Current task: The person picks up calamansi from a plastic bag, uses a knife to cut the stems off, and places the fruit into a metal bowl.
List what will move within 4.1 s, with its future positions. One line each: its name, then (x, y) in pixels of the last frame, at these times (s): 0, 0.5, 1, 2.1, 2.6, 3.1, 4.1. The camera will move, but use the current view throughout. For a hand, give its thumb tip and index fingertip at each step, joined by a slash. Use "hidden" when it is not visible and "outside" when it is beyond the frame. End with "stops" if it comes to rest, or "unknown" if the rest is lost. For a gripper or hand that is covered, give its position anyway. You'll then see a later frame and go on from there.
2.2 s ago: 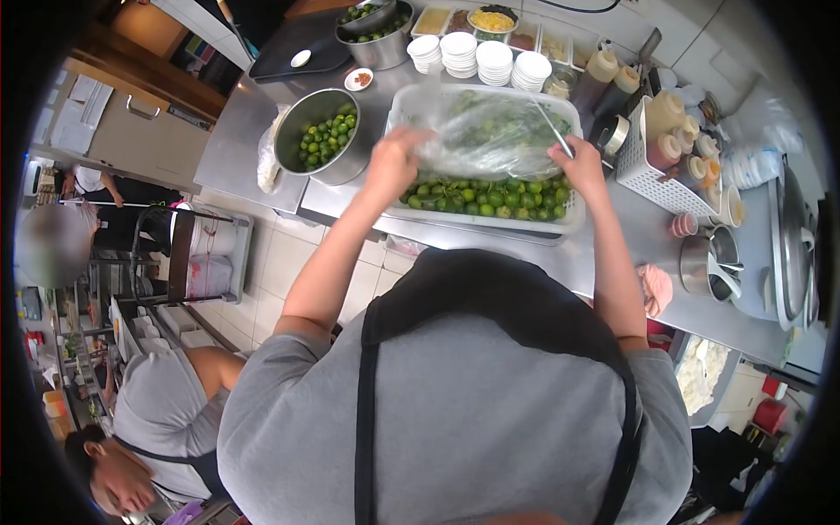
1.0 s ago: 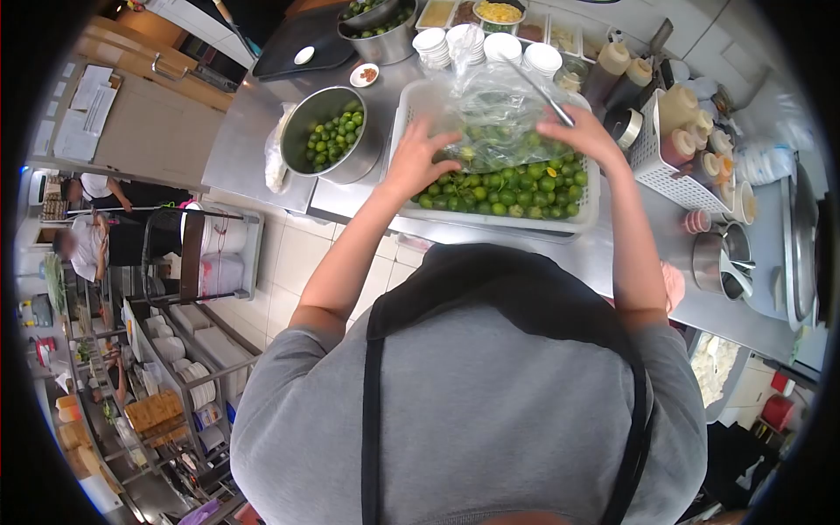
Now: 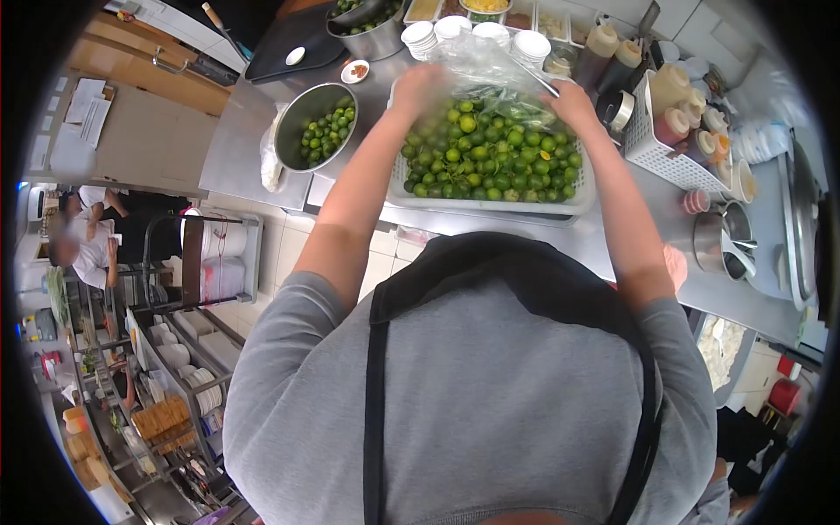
small kitchen knife: (541, 83) (569, 99) (486, 144) (477, 154) (484, 152) (490, 148) (477, 152)
yellow-green calamansi: (467, 123) (468, 122) (440, 125) (432, 129) (376, 102) hidden hidden
left hand: (447, 76)/(440, 67) (464, 126)/(465, 115) (436, 125)/(436, 113) (441, 128)/(436, 116) (367, 104)/(367, 95) (448, 146)/(439, 134) (434, 133)/(433, 120)
right hand: (540, 94)/(546, 84) (565, 107)/(567, 104) (512, 179)/(504, 156) (509, 186)/(498, 160) (513, 182)/(504, 158) (518, 179)/(510, 154) (503, 179)/(492, 161)

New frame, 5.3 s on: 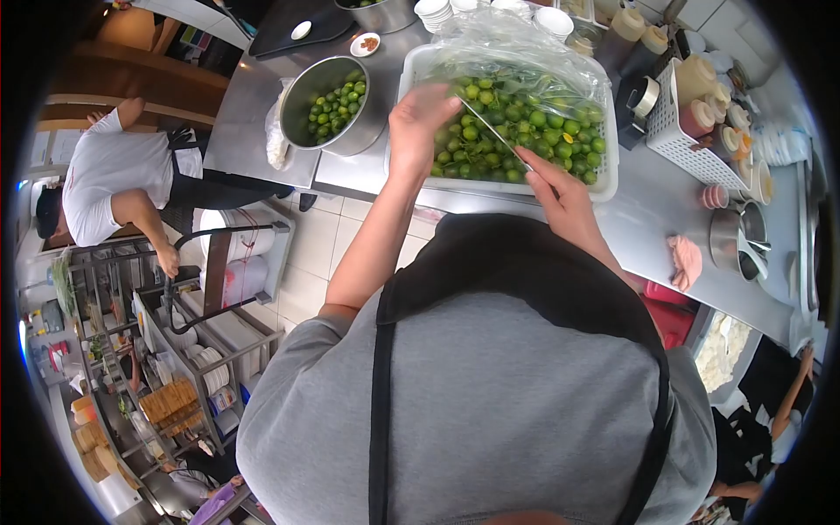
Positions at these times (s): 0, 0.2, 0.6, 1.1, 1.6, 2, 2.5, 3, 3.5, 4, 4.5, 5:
small kitchen knife: (499, 136) (500, 129) (505, 132) (515, 126) (506, 126) (505, 130) (503, 123) (502, 122) (521, 128) (520, 125) (504, 126) (505, 127)
green calamansi: (453, 96) (473, 109) (404, 79) hidden hidden hidden hidden hidden hidden hidden hidden hidden
green calamansi: hidden hidden hidden hidden (456, 101) (464, 101) (461, 92) (477, 106) hidden hidden hidden hidden
left hand: (451, 98)/(447, 85) (472, 115)/(469, 102) (390, 79)/(393, 72) (450, 134)/(443, 120) (451, 101)/(451, 85) (455, 103)/(457, 87) (460, 95)/(457, 80) (479, 108)/(476, 94) (332, 79)/(317, 72) (449, 100)/(445, 87) (458, 92)/(457, 81) (458, 90)/(456, 77)
right hand: (530, 172)/(521, 147) (531, 164)/(522, 137) (533, 165)/(527, 140) (542, 163)/(537, 139) (534, 165)/(525, 141) (532, 163)/(522, 141) (536, 164)/(529, 137) (532, 159)/(525, 132) (547, 163)/(541, 140) (546, 163)/(540, 140) (536, 163)/(528, 140) (538, 165)/(530, 141)

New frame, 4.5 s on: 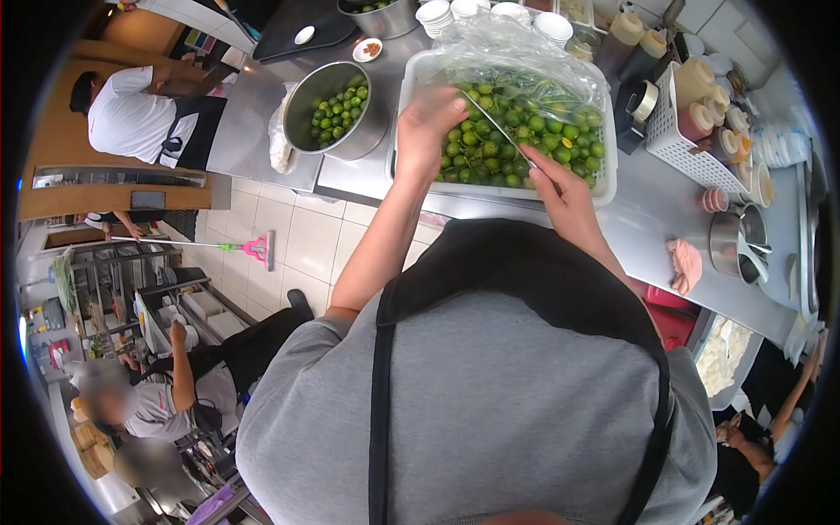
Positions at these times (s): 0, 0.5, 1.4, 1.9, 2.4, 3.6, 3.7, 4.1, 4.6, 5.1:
small kitchen knife: (503, 131) (503, 133) (522, 129) (521, 126) (502, 133) (500, 129) (516, 132) (527, 126) (507, 127) (520, 121)
green calamansi: hidden hidden hidden (436, 90) (455, 97) (442, 88) (388, 75) hidden hidden hidden
green calamansi: hidden hidden hidden hidden hidden hidden hidden (460, 109) (467, 93) (487, 110)
left hand: (457, 98)/(456, 87) (457, 96)/(455, 83) (344, 80)/(330, 70) (438, 98)/(435, 81) (448, 93)/(450, 83) (424, 87)/(432, 80) (376, 75)/(381, 70) (473, 109)/(456, 94) (467, 96)/(464, 76) (485, 116)/(482, 98)
right hand: (534, 168)/(526, 145) (536, 169)/(528, 145) (547, 165)/(541, 143) (546, 167)/(540, 145) (531, 169)/(523, 146) (532, 162)/(525, 137) (540, 164)/(535, 140) (552, 160)/(548, 138) (538, 165)/(529, 143) (543, 155)/(537, 131)

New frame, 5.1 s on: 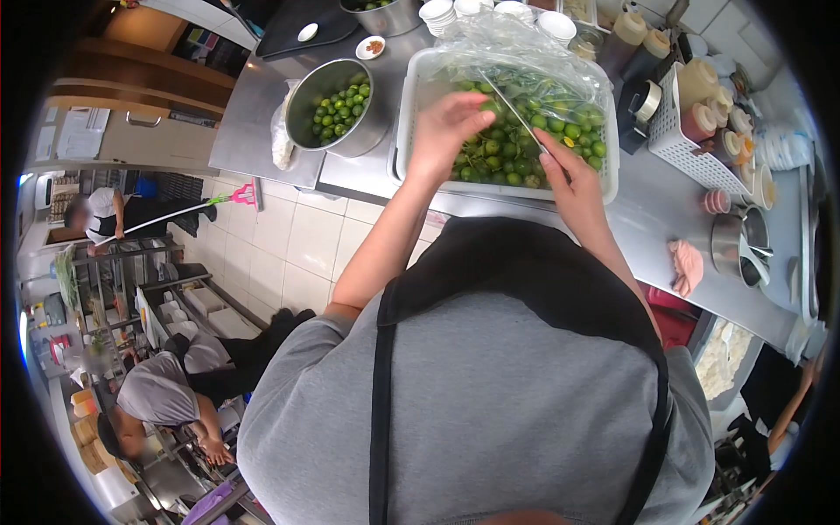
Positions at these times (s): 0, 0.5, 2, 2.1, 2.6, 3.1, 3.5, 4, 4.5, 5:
green calamansi: hidden hidden (457, 86) (461, 90) (470, 90) (483, 103) hidden hidden hidden hidden
left hand: (486, 114)/(483, 96) (474, 104)/(470, 92) (457, 92)/(453, 74) (460, 95)/(457, 78) (469, 96)/(465, 76) (485, 108)/(482, 92) (352, 76)/(333, 64) (458, 90)/(449, 75) (456, 99)/(458, 85) (464, 96)/(462, 80)
right hand: (544, 154)/(539, 129) (536, 161)/(528, 136) (536, 162)/(530, 141) (537, 162)/(530, 141) (546, 161)/(540, 138) (536, 155)/(529, 129) (546, 166)/(541, 143) (555, 165)/(551, 143) (536, 163)/(528, 141) (541, 163)/(535, 140)

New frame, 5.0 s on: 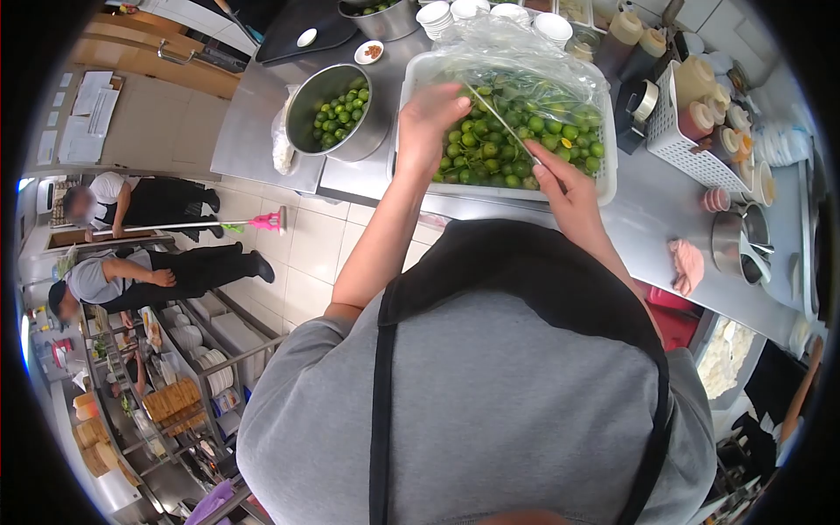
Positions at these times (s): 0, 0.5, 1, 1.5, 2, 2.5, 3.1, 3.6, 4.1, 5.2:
small kitchen knife: (507, 126) (514, 121) (508, 131) (524, 131) (512, 126) (509, 129) (502, 129) (512, 124) stops
green calamansi: (463, 93) (498, 120) (470, 100) hidden hidden hidden hidden hidden hidden hidden
green calamansi: hidden hidden hidden hidden (475, 106) (466, 107) (461, 102) (501, 129) (466, 102) hidden
left hand: (460, 99)/(458, 84) (499, 126)/(499, 110) (472, 102)/(465, 91) (465, 90)/(471, 88) (480, 113)/(475, 95) (472, 110)/(467, 95) (465, 107)/(459, 91) (500, 135)/(498, 121) (469, 104)/(462, 90) (454, 112)/(453, 109)

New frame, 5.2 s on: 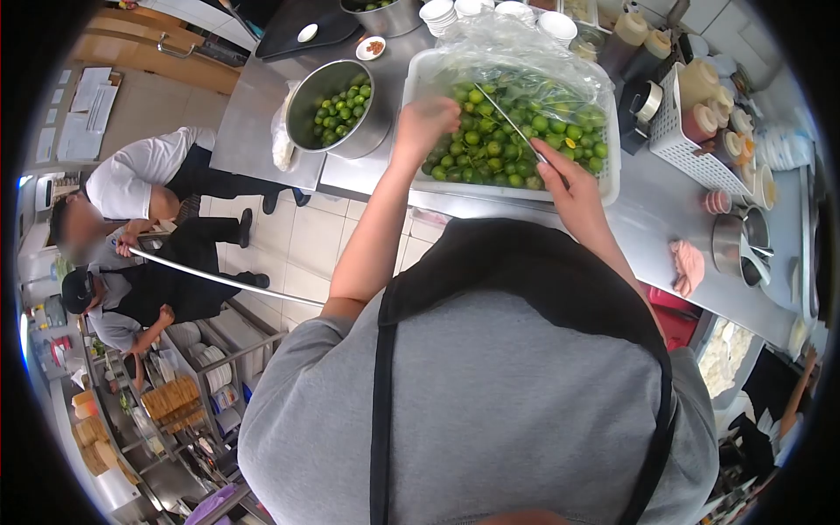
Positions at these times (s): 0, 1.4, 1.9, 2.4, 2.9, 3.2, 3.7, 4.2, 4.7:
green calamansi: hidden (465, 92) (468, 97) (481, 110) hidden hidden hidden hidden hidden
green calamansi: hidden hidden hidden hidden hidden hidden (458, 87) (490, 106) (496, 112)
left hand: (457, 110)/(457, 107) (464, 96)/(460, 85) (470, 101)/(466, 86) (475, 103)/(474, 95) (384, 80)/(375, 73) (462, 102)/(452, 90) (458, 90)/(457, 75) (487, 114)/(484, 94) (497, 116)/(493, 100)
right hand: (541, 163)/(538, 140) (537, 168)/(531, 141) (540, 162)/(533, 136) (533, 158)/(525, 132) (551, 160)/(548, 136) (549, 160)/(545, 136) (535, 163)/(528, 137) (546, 146)/(540, 121) (541, 156)/(535, 132)

